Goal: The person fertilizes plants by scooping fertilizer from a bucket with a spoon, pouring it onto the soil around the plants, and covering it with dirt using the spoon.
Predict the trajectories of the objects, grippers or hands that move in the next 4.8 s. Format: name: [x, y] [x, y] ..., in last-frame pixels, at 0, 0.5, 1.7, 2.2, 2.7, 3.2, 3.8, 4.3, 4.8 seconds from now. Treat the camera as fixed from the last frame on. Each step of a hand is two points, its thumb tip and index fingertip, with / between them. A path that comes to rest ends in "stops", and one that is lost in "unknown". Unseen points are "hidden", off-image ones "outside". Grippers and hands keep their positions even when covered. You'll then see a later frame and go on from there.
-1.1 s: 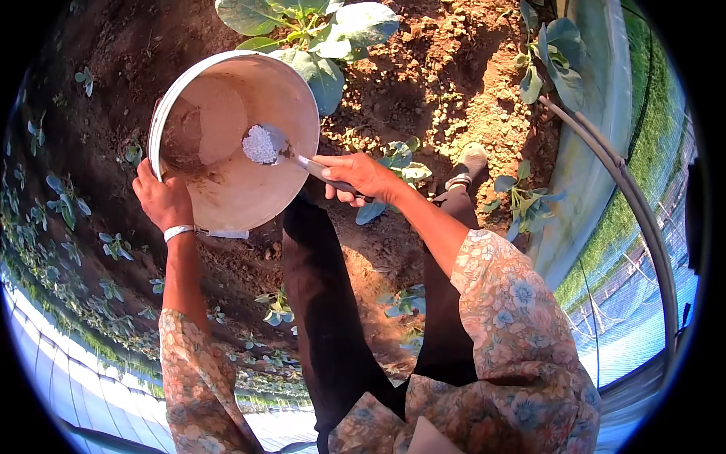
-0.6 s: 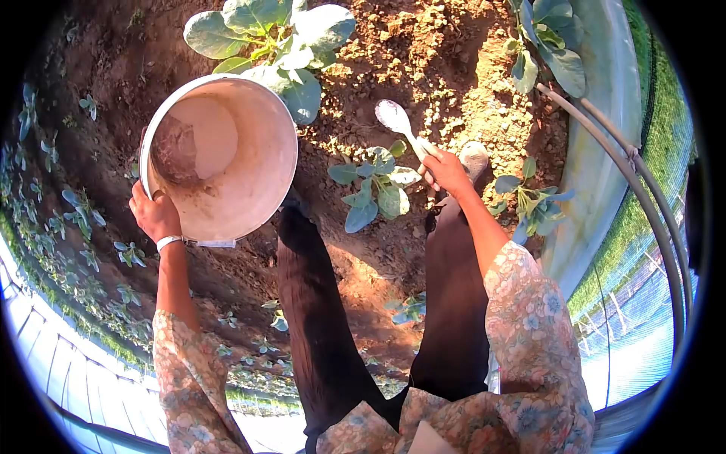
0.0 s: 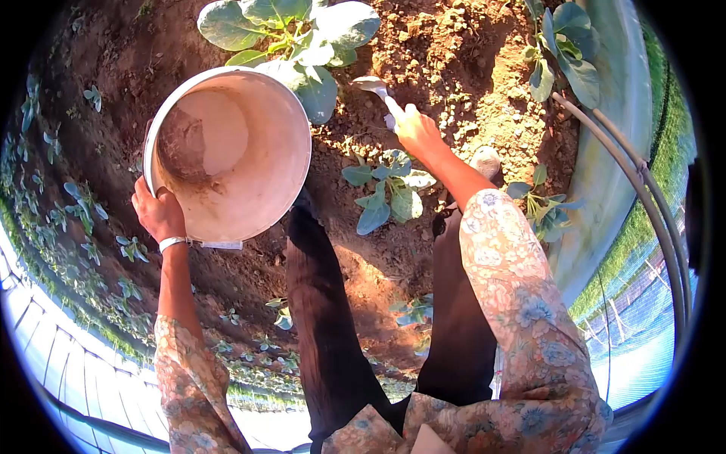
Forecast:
white plastic bucket: [228, 154] [225, 154] [223, 162] [219, 179] [193, 170] [222, 156] [226, 158] [218, 162] [211, 163]
metal spoon: [381, 93] [419, 83] [411, 102] [319, 120] [252, 141] [294, 149] [473, 90] [417, 18] [447, 72]
left hand: [155, 191]/[145, 175] [153, 191]/[142, 175] [156, 185]/[143, 169] [157, 186]/[147, 170] [156, 193]/[143, 178] [151, 194]/[139, 177] [153, 194]/[142, 178] [147, 195]/[132, 184] [140, 196]/[128, 185]
right hand: [402, 121]/[393, 99] [424, 108]/[426, 112] [414, 148]/[415, 124] [250, 122]/[250, 117] [251, 155]/[249, 152] [341, 172]/[329, 156] [500, 103]/[493, 106] [458, 45]/[455, 29] [495, 98]/[482, 77]

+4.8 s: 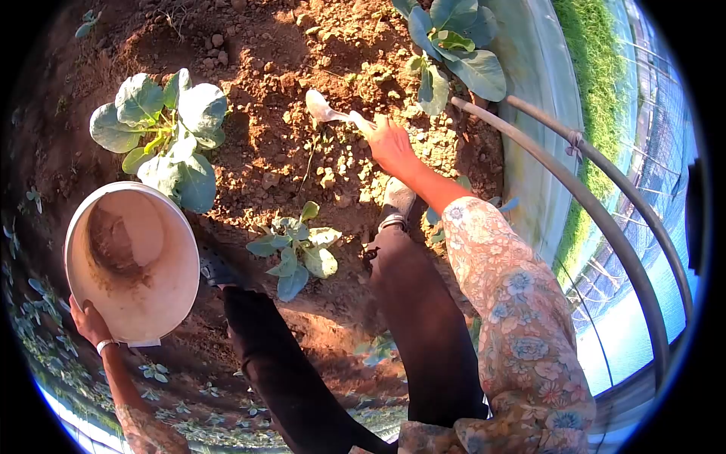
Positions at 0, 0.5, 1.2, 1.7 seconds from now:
metal spoon: [332, 113] [362, 137] [346, 147] [346, 148]
right hand: [378, 130]/[358, 112] [420, 149]/[412, 131] [480, 127]/[476, 126] [375, 138]/[375, 133]

